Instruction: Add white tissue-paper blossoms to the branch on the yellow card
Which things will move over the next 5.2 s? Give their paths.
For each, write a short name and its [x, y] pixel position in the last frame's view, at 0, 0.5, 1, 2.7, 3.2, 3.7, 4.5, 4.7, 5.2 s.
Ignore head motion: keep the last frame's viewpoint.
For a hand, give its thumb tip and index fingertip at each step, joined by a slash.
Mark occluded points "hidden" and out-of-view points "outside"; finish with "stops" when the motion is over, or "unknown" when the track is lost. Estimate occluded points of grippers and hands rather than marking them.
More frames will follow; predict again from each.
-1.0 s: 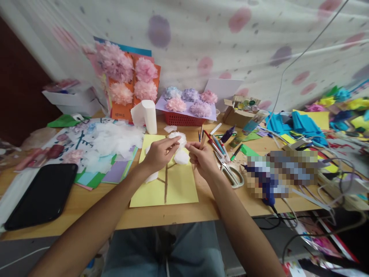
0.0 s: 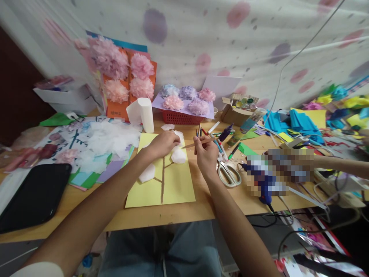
wooden craft stick: [199, 143] [196, 144] [192, 145] [191, 145] [190, 146] [189, 146] [169, 164] [168, 174] [168, 179]
left hand: [178, 143]/[179, 147] [175, 144]/[172, 150] [177, 145]/[175, 153] stops
right hand: [195, 135]/[195, 146] [198, 136]/[195, 148] [191, 138]/[190, 148] [189, 140]/[188, 147] [188, 140]/[186, 147] [189, 140]/[187, 147] [172, 162]/[169, 164] [174, 179]/[167, 179] [173, 179]/[168, 180]

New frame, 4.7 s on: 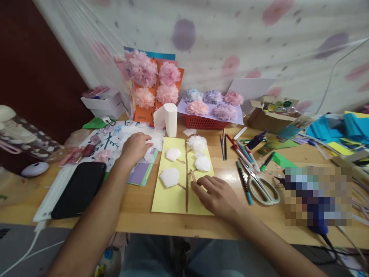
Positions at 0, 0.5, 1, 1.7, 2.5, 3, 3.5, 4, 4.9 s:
wooden craft stick: [195, 182] [194, 187] [195, 191] stops
white tissue-paper piece: hidden [157, 139] [166, 134] [185, 146] [202, 164] stops
left hand: [151, 143]/[152, 141] [160, 141]/[157, 140] [169, 132]/[170, 133] [184, 144]/[183, 149] [204, 164]/[201, 167] [202, 163]/[199, 162] [204, 165]/[199, 161] [200, 166]/[200, 165] [201, 167]/[199, 160]
right hand: [200, 188]/[192, 187] [199, 187]/[192, 187] [205, 176]/[198, 174] [198, 157]/[195, 155] [203, 165]/[201, 169] [205, 168]/[201, 167] [204, 166]/[203, 160] [201, 168]/[201, 165] [203, 167]/[201, 167]

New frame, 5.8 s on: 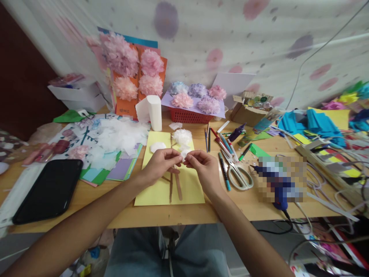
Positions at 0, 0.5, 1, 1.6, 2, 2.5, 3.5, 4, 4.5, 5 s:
wooden craft stick: [178, 182] [178, 182] [178, 182] [178, 182] [180, 183] [209, 145] [197, 145] [197, 145] [197, 145] [204, 147]
white tissue-paper piece: [184, 157] [183, 159] [183, 156] [176, 147] [178, 144] [181, 146] [183, 147] [183, 147] [182, 147] hidden
left hand: [186, 157]/[183, 161] [185, 158]/[182, 164] [186, 158]/[183, 159] [180, 150]/[176, 152] [181, 148]/[178, 149] [181, 148]/[180, 151] [182, 149]/[182, 150] [181, 150]/[182, 150] [181, 149]/[182, 149] [170, 135]/[172, 140]
right hand: [186, 156]/[187, 157] [183, 159]/[182, 162] [184, 156]/[186, 158] [191, 160]/[186, 159] [181, 182]/[183, 184] [203, 148]/[203, 150] [194, 146]/[194, 148] [194, 147]/[194, 148] [194, 146]/[194, 148] [197, 150]/[195, 152]

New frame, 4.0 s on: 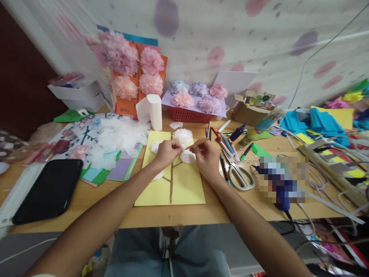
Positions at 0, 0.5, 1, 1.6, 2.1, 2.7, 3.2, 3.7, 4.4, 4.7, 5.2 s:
wooden craft stick: [197, 145] [198, 145] [205, 147] [175, 188] stops
white tissue-paper piece: hidden hidden hidden [156, 145] [167, 148] [181, 142] [181, 145] [183, 146] [184, 144] [183, 148] [184, 150]
left hand: [182, 150]/[182, 150] [181, 149]/[182, 149] [171, 134]/[172, 140] [158, 148]/[160, 145] [167, 149]/[166, 150] [181, 148]/[176, 138] [184, 151]/[178, 143] [184, 147]/[177, 147] [183, 147]/[183, 148] [183, 147]/[182, 150] [186, 147]/[184, 151]
right hand: [194, 147]/[194, 148] [195, 146]/[195, 147] [198, 150]/[196, 152] [182, 186]/[175, 187] [189, 173]/[181, 170] [185, 147]/[186, 138] [185, 149]/[184, 144] [188, 148]/[185, 144] [185, 148]/[184, 141] [186, 147]/[185, 148] [185, 148]/[184, 148]

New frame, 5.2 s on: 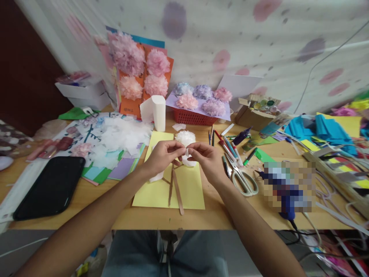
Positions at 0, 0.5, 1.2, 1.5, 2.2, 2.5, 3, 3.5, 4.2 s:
wooden craft stick: [178, 192] [178, 192] [178, 192] [178, 192] [178, 192] [178, 192] [178, 192] [178, 192] [181, 201]
white tissue-paper piece: [187, 152] [188, 150] [187, 149] [185, 150] [186, 149] [186, 151] [187, 150] [179, 146] [182, 148]
left hand: [189, 149]/[187, 153] [191, 149]/[189, 153] [190, 149]/[188, 146] [188, 147]/[187, 147] [189, 148]/[187, 150] [190, 152]/[186, 154] [192, 151]/[188, 153] [182, 148]/[180, 150] [184, 150]/[183, 150]
right hand: [188, 150]/[187, 150] [190, 150]/[187, 149] [189, 147]/[187, 146] [186, 151]/[186, 149] [187, 149]/[187, 148] [186, 150]/[185, 151] [188, 149]/[187, 150] [196, 162]/[191, 160] [179, 213]/[181, 211]

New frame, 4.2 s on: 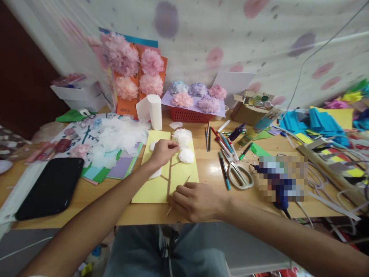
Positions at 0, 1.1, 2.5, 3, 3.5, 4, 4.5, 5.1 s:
wooden craft stick: [179, 195] [196, 145] [197, 146] [197, 146] [203, 146] [195, 145] stops
left hand: [181, 148]/[181, 148] [182, 148]/[182, 149] [181, 149]/[182, 147] [175, 140]/[179, 146] [163, 132]/[165, 135] [163, 134]/[166, 138] stops
right hand: [177, 207]/[180, 206] [195, 146]/[195, 150] [196, 146]/[196, 149] [197, 146]/[197, 149] [203, 145]/[204, 150] [195, 146]/[195, 150] stops

